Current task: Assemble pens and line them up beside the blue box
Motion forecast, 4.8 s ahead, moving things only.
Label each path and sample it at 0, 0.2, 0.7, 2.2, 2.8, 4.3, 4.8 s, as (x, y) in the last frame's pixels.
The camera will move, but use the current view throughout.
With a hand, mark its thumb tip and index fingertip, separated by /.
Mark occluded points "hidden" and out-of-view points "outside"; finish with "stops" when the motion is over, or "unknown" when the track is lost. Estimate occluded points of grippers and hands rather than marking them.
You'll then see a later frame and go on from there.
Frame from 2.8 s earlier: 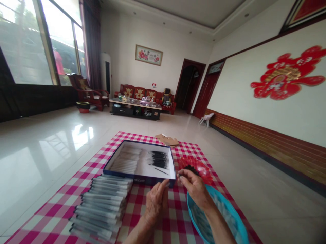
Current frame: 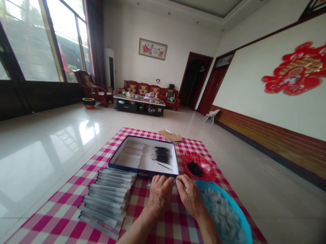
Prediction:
translucent pen barrel: (163, 182) (164, 182) (164, 182) (167, 180) (163, 178) (174, 187) (178, 187)
translucent pen cap: hidden hidden hidden hidden hidden (197, 183) (189, 178)
left hand: (171, 184)/(174, 180) (171, 184)/(175, 183) (171, 185)/(175, 184) (172, 185)/(176, 176) (162, 170)/(162, 168) (177, 187)/(180, 185) (178, 189)/(182, 188)
right hand: (177, 179)/(175, 183) (178, 178)/(178, 188) (177, 178)/(179, 189) (181, 177)/(179, 182) (169, 179)/(165, 191) (199, 186)/(195, 183) (190, 176)/(190, 174)

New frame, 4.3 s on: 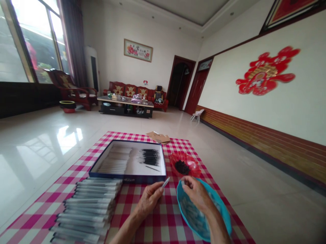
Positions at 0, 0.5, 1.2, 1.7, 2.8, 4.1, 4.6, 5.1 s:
translucent pen barrel: (161, 188) (165, 188) (163, 187) (159, 185) (156, 171) hidden hidden hidden
translucent pen cap: (182, 181) (174, 177) (169, 178) (165, 177) (164, 165) hidden hidden hidden
left hand: (164, 188)/(167, 185) (165, 190)/(169, 188) (164, 186)/(169, 192) (161, 186)/(163, 189) (153, 177)/(156, 173) (113, 159)/(116, 161) (127, 152)/(127, 148) unknown
right hand: (184, 184)/(181, 181) (175, 175)/(175, 173) (171, 175)/(167, 171) (167, 174)/(165, 171) unknown

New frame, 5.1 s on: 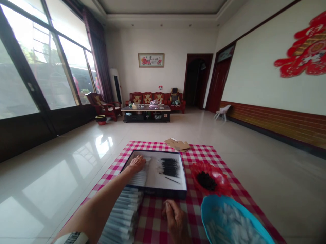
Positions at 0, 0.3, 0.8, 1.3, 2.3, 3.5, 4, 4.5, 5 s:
translucent pen barrel: hidden (145, 156) (157, 188) (156, 190) (170, 204) (166, 203) stops
black ink refill: (172, 180) (172, 180) (172, 180) (169, 177) (195, 187) (177, 197) hidden hidden hidden
right hand: (167, 204)/(162, 207) (167, 202)/(164, 210) (169, 204)/(164, 202) (171, 174)/(168, 176) (194, 185)/(206, 173) (180, 196)/(178, 198) (191, 190)/(185, 186) (199, 175)/(200, 172) (202, 172)/(199, 171)

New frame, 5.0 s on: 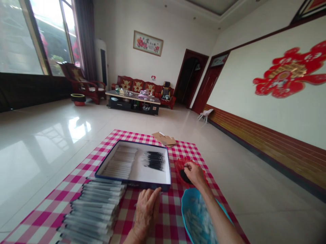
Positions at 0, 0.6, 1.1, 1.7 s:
small black pen tip: (184, 168) (164, 193) (163, 194) (163, 198)
right hand: (186, 168)/(183, 166) (167, 193)/(164, 189) (166, 195)/(161, 192) (165, 195)/(163, 197)

